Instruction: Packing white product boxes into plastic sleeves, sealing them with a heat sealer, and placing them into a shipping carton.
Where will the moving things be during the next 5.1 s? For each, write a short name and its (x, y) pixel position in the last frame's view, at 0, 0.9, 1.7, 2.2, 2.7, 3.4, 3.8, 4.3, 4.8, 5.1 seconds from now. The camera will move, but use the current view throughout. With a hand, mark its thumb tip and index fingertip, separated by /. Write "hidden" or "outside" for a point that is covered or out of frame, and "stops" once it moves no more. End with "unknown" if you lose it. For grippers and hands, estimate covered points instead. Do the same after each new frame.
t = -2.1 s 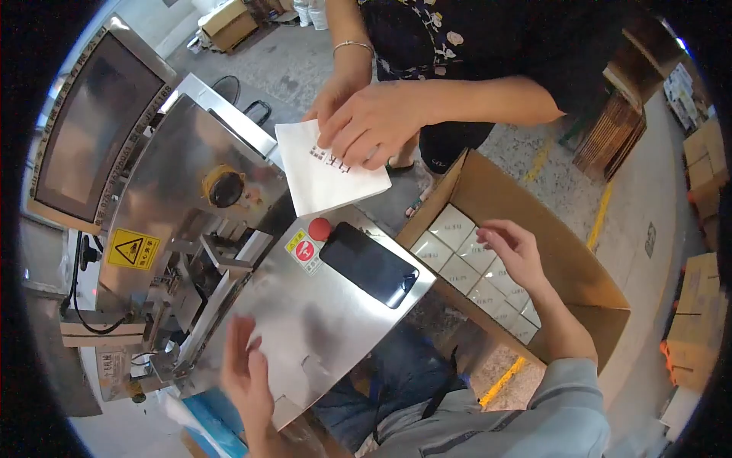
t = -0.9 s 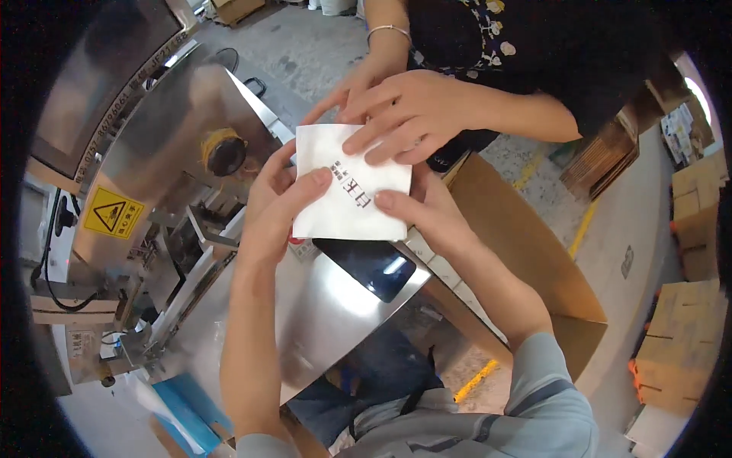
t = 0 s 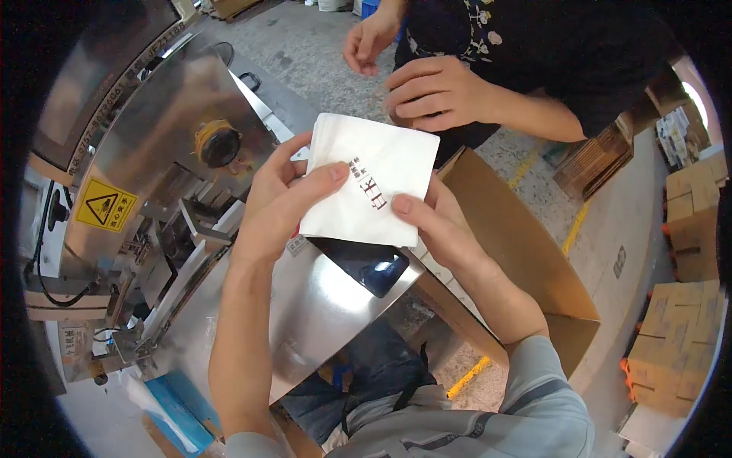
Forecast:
stack of white printed napkins: (368, 181) (377, 176) (368, 150) (341, 137) (364, 93) hidden hidden hidden hidden hidden
clear plastic scrap: (212, 332) (212, 332) (212, 332) (212, 332) (212, 332) (212, 332) (212, 332) (212, 332) (184, 378) (202, 393)
left hand: (349, 169)/(320, 140) (360, 162)/(322, 134) (346, 138)/(321, 130) (317, 113)/(319, 118) (288, 278)/(270, 245) (323, 330)/(289, 293) (324, 329)/(290, 295) (338, 328)/(315, 298) (207, 347)/(192, 336) (225, 359)/(223, 356)
right hand: (396, 199)/(396, 164) (405, 195)/(402, 163) (416, 170)/(405, 151) (403, 163)/(385, 158) (457, 236)/(458, 229) (426, 224)/(432, 227) (447, 240)/(450, 243) (479, 291)/(485, 286) (456, 274)/(453, 255) (369, 339)/(365, 318)

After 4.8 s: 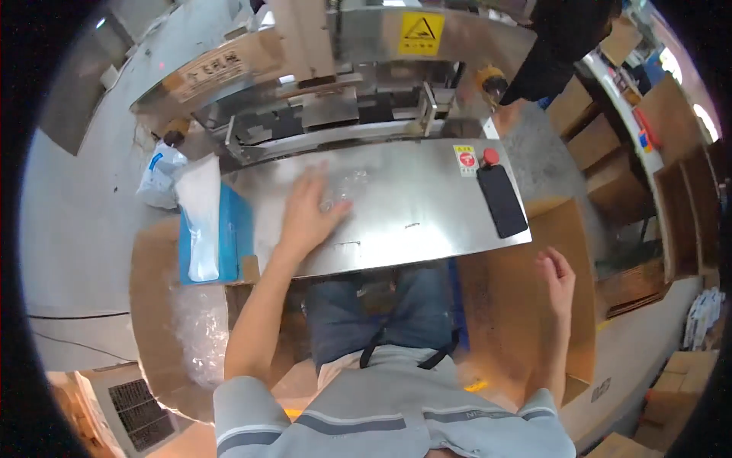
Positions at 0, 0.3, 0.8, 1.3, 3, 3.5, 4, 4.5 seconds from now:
clear plastic sleeve: hidden hidden hidden (186, 187) (370, 283) (353, 254) (329, 166) (340, 160)
clear plastic scrap: (349, 185) (340, 215) hidden hidden hidden hidden hidden hidden
left hand: (339, 195)/(330, 178) (344, 217)/(340, 216) (166, 277)/(162, 269) (192, 193)/(184, 194) (370, 297)/(371, 287) (329, 262)/(324, 263) (313, 126)/(312, 132) (352, 199)/(335, 171)
right hand: (549, 262)/(549, 252) (493, 264)/(493, 251) (454, 244)/(452, 229) (473, 265)/(472, 250) (390, 292)/(397, 284) (397, 257)/(399, 253) (369, 129)/(369, 130) (352, 142)/(351, 119)

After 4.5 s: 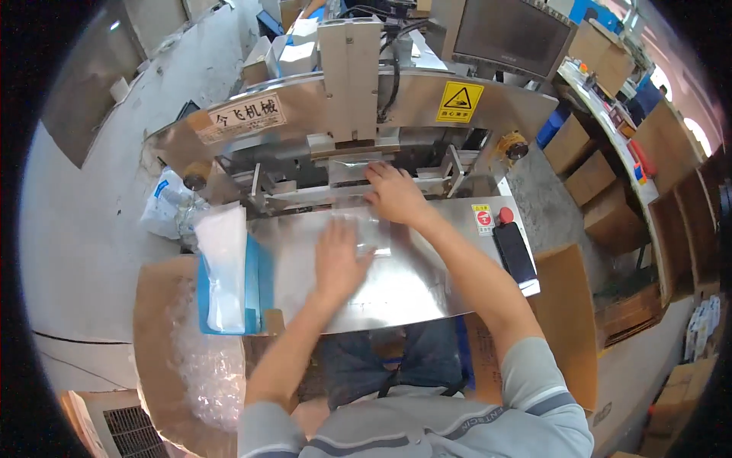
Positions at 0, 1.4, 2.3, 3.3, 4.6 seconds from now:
white printed napkin pack: hidden hidden hidden (361, 218) (412, 284)
left hand: (374, 252)/(356, 223) (387, 284)/(367, 261) (384, 284)/(354, 257) (367, 281)/(332, 260) (384, 238)/(372, 221)
right hand: (373, 195)/(372, 171) (372, 186)/(373, 169) (367, 177)/(373, 161) (431, 259)/(425, 259) (437, 278)/(435, 252)

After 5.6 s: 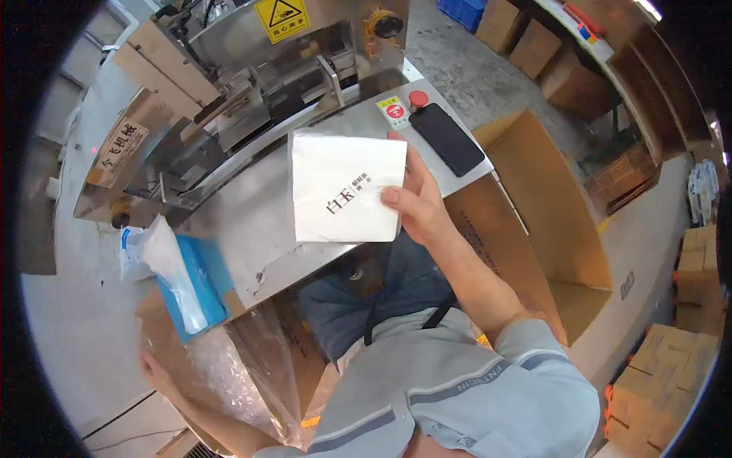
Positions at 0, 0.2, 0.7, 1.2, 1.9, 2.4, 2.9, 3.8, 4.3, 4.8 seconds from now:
white printed napkin pack: (347, 189) (359, 189) (364, 189) (370, 188) (430, 181) (539, 253) (526, 244) hidden hidden hidden
clear plastic sleeve: hidden hidden hidden hidden hidden hidden hidden hidden (180, 238) (222, 260)
left hand: (155, 335)/(156, 326) (183, 343)/(169, 348) (262, 255)/(256, 221) (328, 217)/(317, 180) (417, 207)/(396, 169) (385, 201)/(365, 164) (389, 203)/(371, 164) (193, 231)/(179, 231) (178, 240)/(180, 243) (221, 248)/(219, 238)
right hand: (392, 193)/(399, 139) (392, 195)/(401, 140) (391, 206)/(408, 137) (403, 212)/(425, 140) (473, 183)/(492, 146) (551, 250)/(564, 244) (513, 304)/(514, 305) (485, 220)/(483, 209) (453, 222)/(450, 210) (387, 233)/(390, 196)

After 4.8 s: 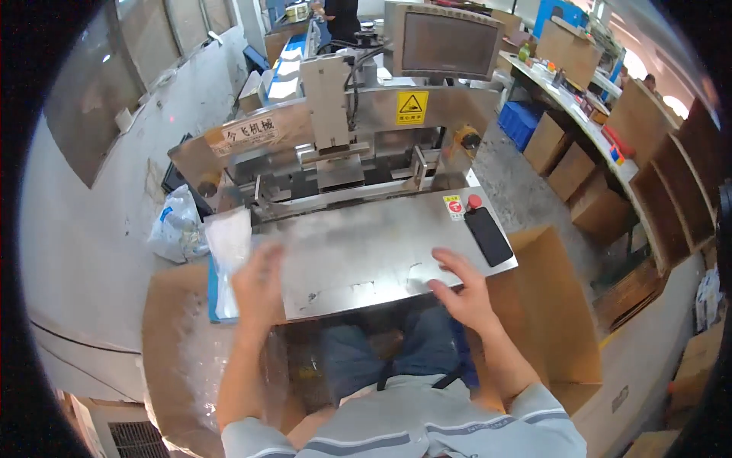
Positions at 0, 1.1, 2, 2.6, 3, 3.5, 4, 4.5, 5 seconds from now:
clear plastic sleeve: (274, 269) (392, 312) (364, 284) (350, 195) (346, 213) (350, 217) (346, 210) hidden hidden
left hand: (278, 259)/(279, 249) (386, 311)/(391, 293) (338, 284)/(337, 286) (328, 184)/(326, 185) (360, 255)/(344, 234) (369, 272)/(349, 255) (364, 272)/(339, 253) (352, 268)/(319, 252) (351, 269)/(321, 252)
right hand: (432, 286)/(440, 257) (407, 320)/(411, 314) (399, 275)/(401, 273) (363, 174)/(366, 175) (348, 200)/(348, 180) (349, 197)/(349, 177) (344, 182)/(346, 168) (356, 184)/(358, 166) (401, 243)/(401, 236)

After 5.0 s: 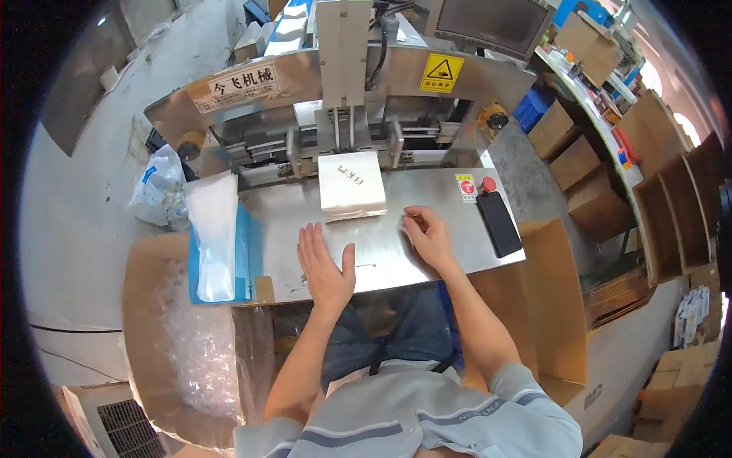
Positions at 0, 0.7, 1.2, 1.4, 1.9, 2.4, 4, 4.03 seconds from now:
white printed napkin pack: (351, 184) (360, 202) (399, 261) (407, 249) (440, 249) (437, 244) (500, 258) (501, 258)
left hand: (354, 248)/(322, 227) (345, 208)/(329, 203) (374, 250)/(367, 223) (361, 211)/(364, 208) (375, 189)/(359, 173) (362, 180)/(354, 176) (483, 243)/(467, 215) (484, 243)/(469, 215)
right hand: (410, 221)/(410, 213) (381, 210)/(385, 188) (418, 258)/(411, 216) (429, 245)/(430, 207) (463, 248)/(461, 230) (464, 247)/(464, 228) (524, 278)/(524, 244) (525, 278)/(525, 244)

